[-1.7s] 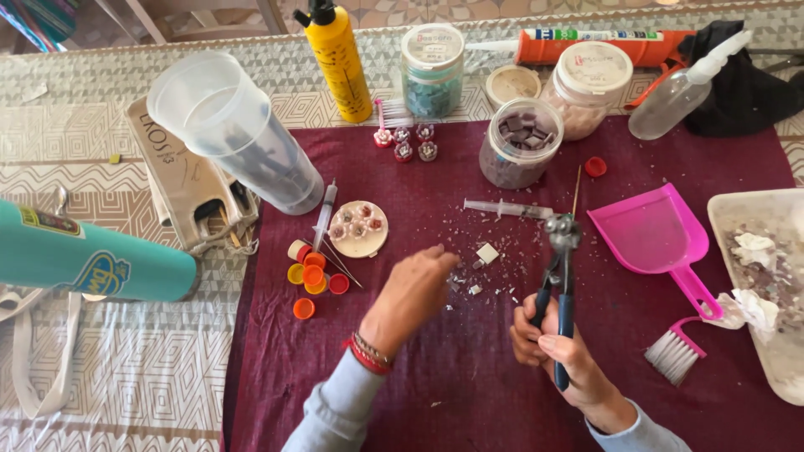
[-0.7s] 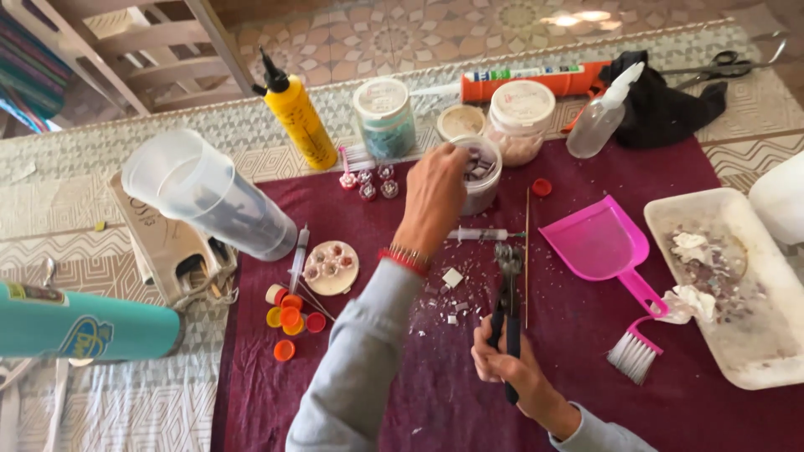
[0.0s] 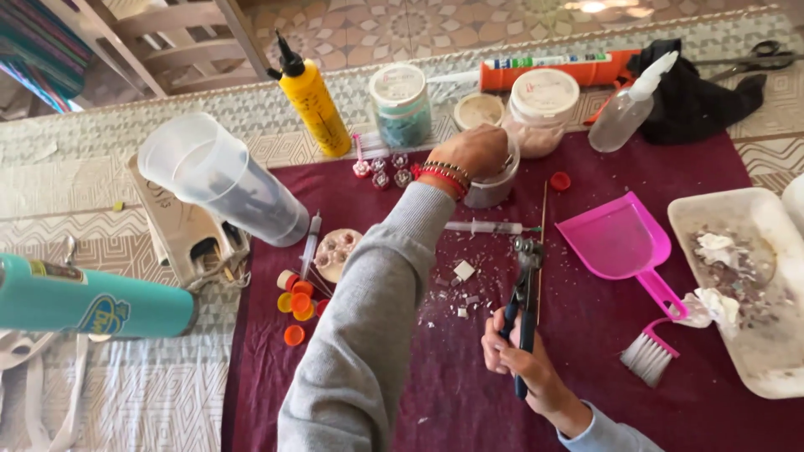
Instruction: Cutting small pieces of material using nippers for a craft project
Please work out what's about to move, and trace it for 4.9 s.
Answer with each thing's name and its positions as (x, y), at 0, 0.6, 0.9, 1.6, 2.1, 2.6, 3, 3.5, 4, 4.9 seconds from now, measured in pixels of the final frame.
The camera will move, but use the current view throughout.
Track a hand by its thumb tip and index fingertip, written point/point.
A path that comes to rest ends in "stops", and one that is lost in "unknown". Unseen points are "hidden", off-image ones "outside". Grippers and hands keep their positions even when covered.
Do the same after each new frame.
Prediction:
blue-handled tile nippers: (525, 301) (516, 301) (484, 317) (469, 338) (465, 340) (467, 340) (470, 338) (481, 326) (470, 336) (464, 337)
small purple mosaic tile piece: hidden hidden (430, 282) (430, 293) (428, 296) (429, 296) (432, 295) (435, 298) (434, 298) (427, 298)
left hand: (498, 150)/(499, 159) (470, 182)/(471, 188) (429, 289)/(428, 271) (431, 300)/(433, 281) (431, 301)/(436, 287) (431, 302)/(435, 287) (435, 302)/(432, 282) (430, 298)/(430, 297) (431, 300)/(429, 297) (422, 300)/(430, 294)
right hand: (497, 349)/(497, 332) (496, 355)/(496, 343) (495, 367)/(480, 361) (475, 391)/(473, 380) (472, 392)/(483, 384) (472, 387)/(485, 383) (476, 393)/(476, 381) (494, 382)/(479, 370) (485, 397)/(471, 382) (483, 393)/(471, 385)

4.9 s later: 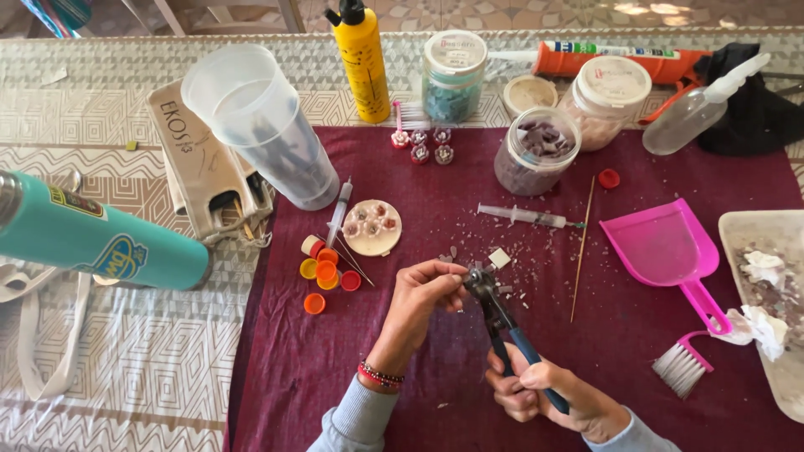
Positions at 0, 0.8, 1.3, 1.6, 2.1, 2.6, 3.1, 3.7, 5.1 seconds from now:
left hand: (458, 279)/(467, 275) (457, 282)/(460, 283) (454, 288)/(451, 285) stops

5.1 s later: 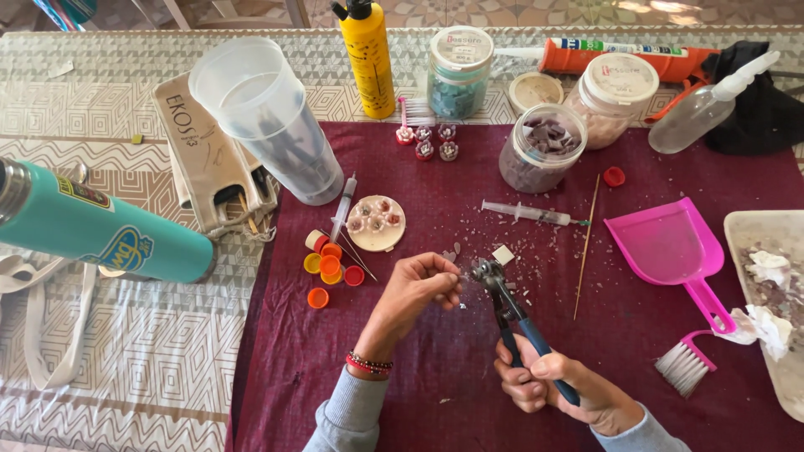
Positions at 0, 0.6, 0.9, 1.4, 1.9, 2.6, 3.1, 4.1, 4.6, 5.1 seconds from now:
right hand: (532, 370)/(508, 363) (531, 371)/(508, 362) (531, 377)/(506, 367) (525, 386)/(503, 373) (522, 384)/(505, 371) (512, 381)/(510, 371) (532, 370)/(509, 363) (522, 384)/(507, 373) (521, 387)/(504, 374) (533, 380)/(508, 372)

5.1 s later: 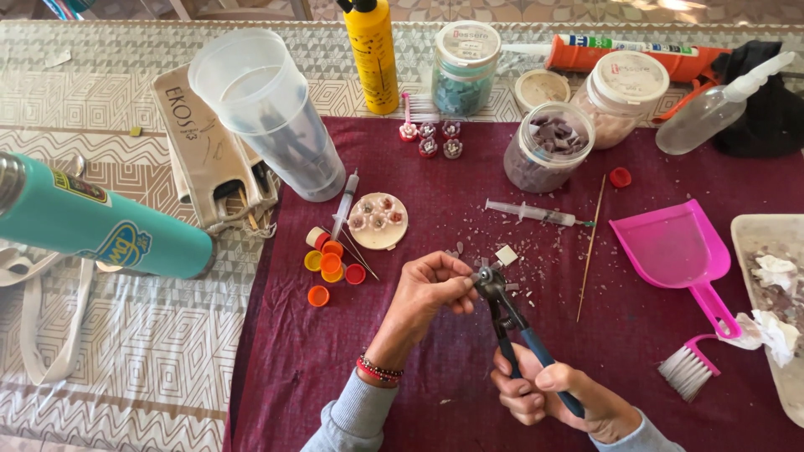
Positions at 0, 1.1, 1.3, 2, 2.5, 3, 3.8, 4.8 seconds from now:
small purple mosaic tile piece: (474, 277) (464, 281) (463, 281) (458, 281) (459, 284) (458, 283) (462, 270) (468, 280)
right hand: (536, 384)/(510, 374) (534, 393)/(507, 380) (536, 396)/(510, 381) (525, 395)/(508, 381) (526, 393)/(507, 381) (515, 391)/(513, 380) (525, 378)/(514, 368) (517, 389)/(503, 377)

